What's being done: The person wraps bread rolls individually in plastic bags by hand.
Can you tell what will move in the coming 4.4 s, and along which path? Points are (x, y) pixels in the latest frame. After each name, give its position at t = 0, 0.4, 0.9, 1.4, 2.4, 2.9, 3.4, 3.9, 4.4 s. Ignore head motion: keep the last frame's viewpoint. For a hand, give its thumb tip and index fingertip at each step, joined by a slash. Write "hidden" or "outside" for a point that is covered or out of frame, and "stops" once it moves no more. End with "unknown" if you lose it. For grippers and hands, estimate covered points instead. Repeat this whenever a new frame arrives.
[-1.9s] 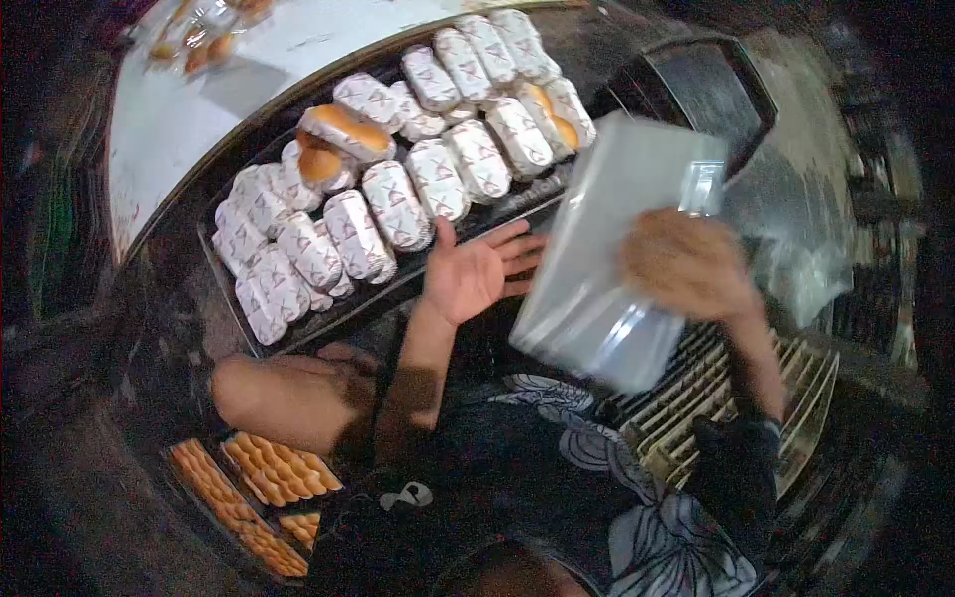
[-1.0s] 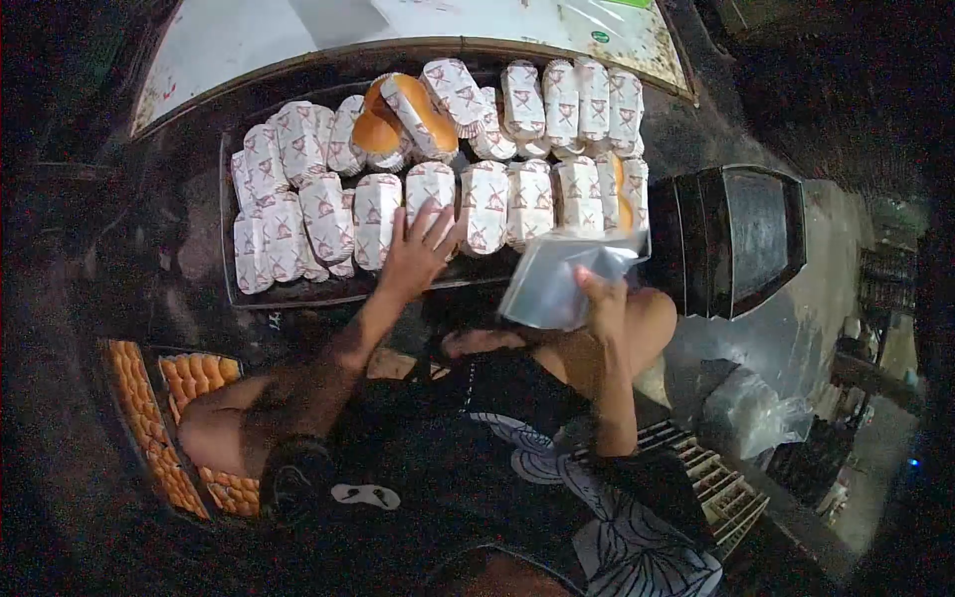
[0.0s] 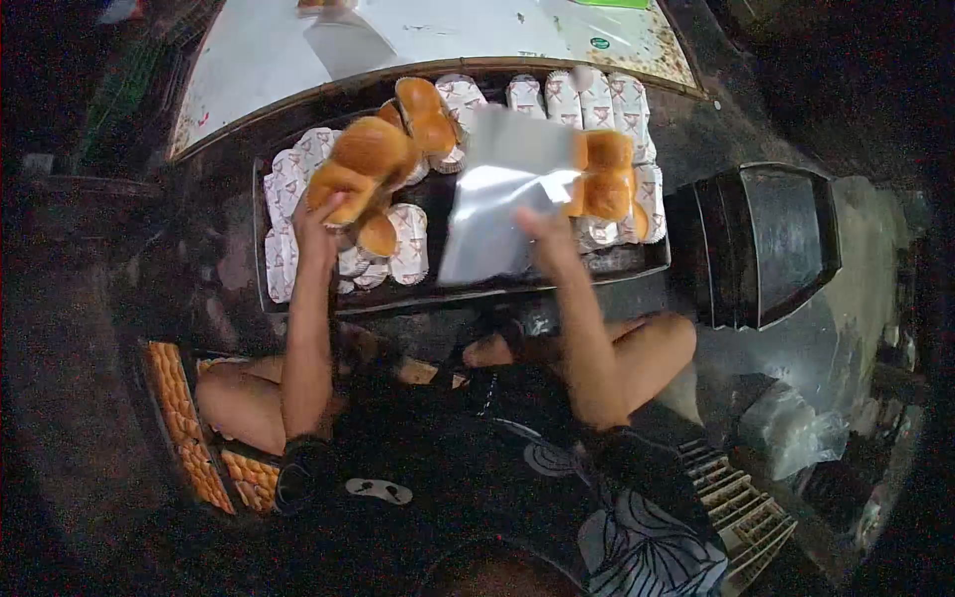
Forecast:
stack of clear plastic bags: (504, 194) (477, 227) (472, 227) (471, 227) (435, 217) (457, 219) stops
bread roll in paper liner: (379, 161) (338, 193) (338, 193) (338, 193) (338, 193) (338, 193) (338, 193) (338, 193) (385, 264)
bread roll in paper liner: (346, 182) (308, 195) (268, 220) stops
clear plastic bag: hidden hidden hidden hidden hidden hidden (454, 275) (333, 288) (247, 289)
left hand: (343, 195)/(337, 174) (320, 223)/(287, 230) (441, 300)/(440, 300) (447, 279)/(451, 271) (426, 231)/(419, 230) (466, 300)/(462, 280) (459, 317)/(459, 309) (302, 289)/(315, 282) (224, 301)/(240, 276)
right hand: (514, 216)/(513, 206) (477, 233)/(487, 239) (481, 283)/(499, 269) (488, 277)/(506, 265) (518, 206)/(527, 183) (537, 232)/(557, 229) (469, 330)/(479, 322) (368, 286)/(366, 277) (385, 248)/(383, 236)

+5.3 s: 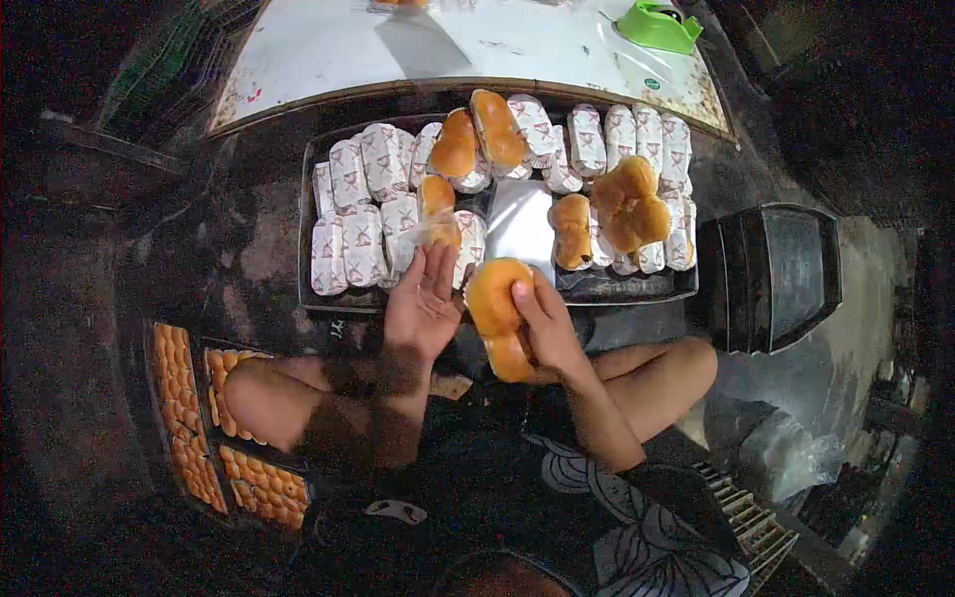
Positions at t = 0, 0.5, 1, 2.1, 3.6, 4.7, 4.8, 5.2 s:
bread roll in paper liner: (503, 316) (502, 310) (541, 345) (501, 323) hidden hidden hidden hidden
bread roll in paper liner: hidden hidden hidden hidden (277, 196) (344, 179) stops
clear plastic bag: (425, 251) (445, 214) (471, 259) (498, 272) hidden hidden hidden hidden
clear plastic bag: hidden hidden hidden hidden hidden (527, 265) (529, 264) (346, 267)
left hand: (411, 254)/(423, 246) (432, 261)/(465, 238) (497, 292)/(502, 276) (478, 265)/(463, 226) (264, 212)/(271, 206) (553, 307)/(543, 303) (557, 313)/(549, 300) (329, 276)/(339, 262)
right hand: (512, 286)/(501, 276) (487, 286)/(504, 233) (540, 320)/(518, 280) (495, 271)/(542, 229) (534, 257)/(539, 242) (553, 318)/(548, 303) (555, 280)/(538, 273) (424, 230)/(445, 209)

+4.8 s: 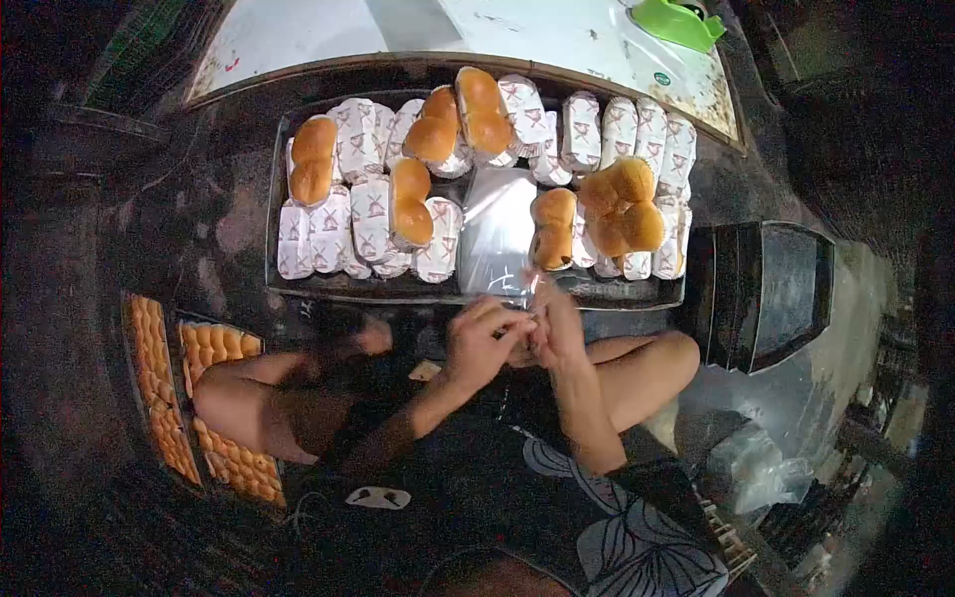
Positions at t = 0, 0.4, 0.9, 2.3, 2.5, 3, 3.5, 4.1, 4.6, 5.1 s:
bread roll in paper liner: (410, 203) (408, 194) (368, 278) (423, 267) (561, 97) hidden hidden hidden hidden hidden
bread roll in paper liner: (552, 228) (552, 228) (552, 228) (552, 228) (552, 228) (552, 228) (552, 228) (468, 281) (458, 311) (491, 234)
clear plastic bag: (500, 269) (306, 259) (288, 234) (422, 268) (563, 96) hidden hidden hidden hidden hidden
clear plastic bag: hidden hidden hidden hidden hidden (497, 258) (473, 262) (390, 232) (437, 260) (492, 234)
left hand: (525, 326)/(517, 311) (288, 269)/(300, 252) (305, 256)/(274, 229) (442, 313)/(462, 304) (487, 302)/(483, 284) (471, 307)/(472, 302) (453, 258)/(465, 242) (388, 259)/(361, 208) (459, 306)/(439, 244) (475, 288)/(478, 271)
right hand: (526, 289)/(510, 277) (392, 220)/(417, 196) (415, 317)/(376, 282) (457, 307)/(471, 285) (509, 106)/(540, 83) (488, 341)/(502, 341) (506, 276)/(473, 264) (492, 285)/(502, 240) (466, 284)/(511, 249) (505, 205)/(513, 206)

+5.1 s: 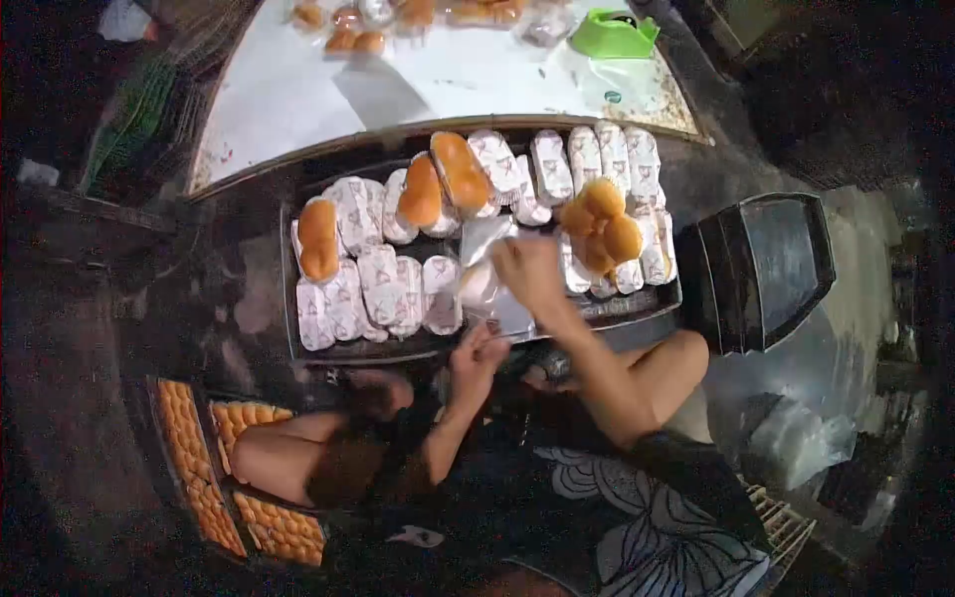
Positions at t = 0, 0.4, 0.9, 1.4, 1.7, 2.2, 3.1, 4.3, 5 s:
bread roll in paper liner: (380, 285) (380, 285) (380, 285) (377, 281) (442, 338) (433, 374) (403, 341) hidden hidden
bread roll in paper liner: (442, 294) (442, 294) (442, 294) (442, 294) (442, 294) (442, 294) (442, 294) (442, 294) (382, 350)
clear plastic bag: hidden (492, 295) (489, 298) (311, 346) (306, 314) (391, 331) (401, 341) hidden hidden
clear plastic bag: hidden hidden hidden hidden hidden hidden hidden (381, 333) (329, 325)
left hand: (480, 329)/(481, 314) (484, 349)/(480, 345) (495, 325)/(492, 319) (277, 367)/(284, 335) (285, 339)/(302, 301) (382, 337)/(347, 292) (398, 367)/(419, 340) (358, 340)/(363, 330) (315, 339)/(308, 315)
right hand: (491, 252)/(498, 251) (494, 407)/(497, 402) (516, 340)/(511, 334) (371, 286)/(373, 258) (451, 338)/(451, 296) (425, 346)/(438, 319) (439, 382)/(453, 327) (435, 357)/(425, 330) (387, 352)/(387, 293)

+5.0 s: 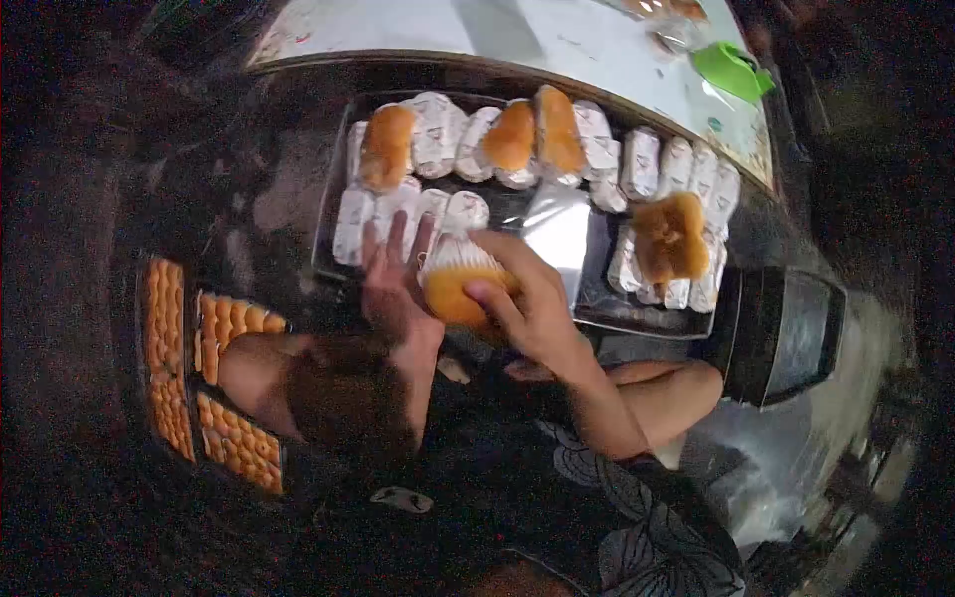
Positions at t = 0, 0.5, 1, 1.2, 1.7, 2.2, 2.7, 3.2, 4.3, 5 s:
bread roll in paper liner: (469, 287) (488, 277) (645, 64) hidden hidden hidden hidden hidden hidden hidden
bread roll in paper liner: (464, 216) (464, 216) (464, 216) (464, 216) (464, 216) (462, 229) (518, 271) (503, 290) (488, 253) (475, 231)
clear plastic bag: (395, 239) (486, 272) (635, 67) hidden hidden hidden hidden hidden hidden hidden
clear plastic bag: hidden hidden (540, 256) (542, 253) (513, 242) (380, 260) (408, 220) (435, 221) (455, 238) (446, 230)
left hand: (378, 250)/(369, 221) (476, 288)/(484, 259) (530, 313)/(528, 302) (514, 306)/(514, 296) (485, 270)/(472, 251) (356, 271)/(361, 249) (402, 245)/(405, 201) (464, 256)/(457, 216) (429, 257)/(467, 237) (437, 241)/(463, 196)
right hand: (473, 290)/(492, 224) (500, 301)/(544, 259) (593, 118)/(613, 91) (524, 349)/(524, 341) (552, 254)/(511, 234) (469, 232)/(451, 217) (500, 260)/(517, 193) (500, 280)/(540, 229) (486, 310)/(515, 255) (485, 287)/(533, 220)

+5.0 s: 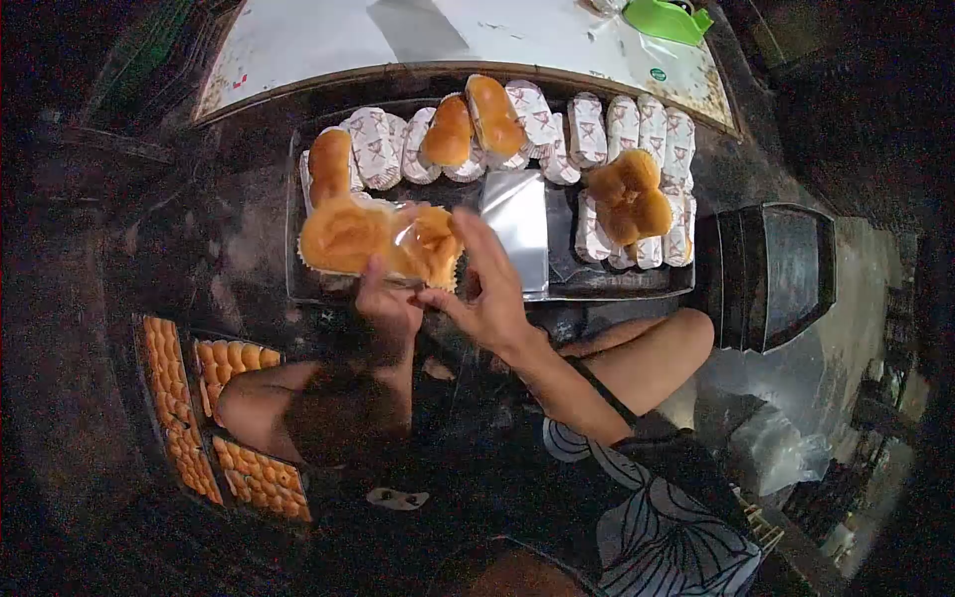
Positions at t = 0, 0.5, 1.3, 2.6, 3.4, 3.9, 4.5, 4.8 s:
bread roll in paper liner: (380, 243) (389, 217) hidden hidden hidden hidden hidden hidden
bread roll in paper liner: (386, 238) (386, 238) (386, 238) (410, 265) (434, 303) (430, 296) (559, 84) hidden
clear plastic bag: (378, 243) (388, 217) hidden hidden hidden hidden hidden hidden
clear plastic bag: hidden hidden (497, 249) (320, 267) (389, 275) (400, 281) (558, 83) hidden
left hand: (370, 256)/(393, 206) (434, 255)/(435, 225) (479, 304)/(474, 298) (298, 300)/(320, 261) (414, 294)/(433, 261) (376, 281)/(407, 240) (504, 295)/(494, 263) (500, 290)/(503, 282)
right hand: (427, 289)/(455, 215) (443, 283)/(501, 205) (540, 233)/(543, 204) (431, 260)/(424, 240) (459, 316)/(489, 261) (466, 317)/(488, 271) (498, 81)/(513, 47) (502, 356)/(504, 345)

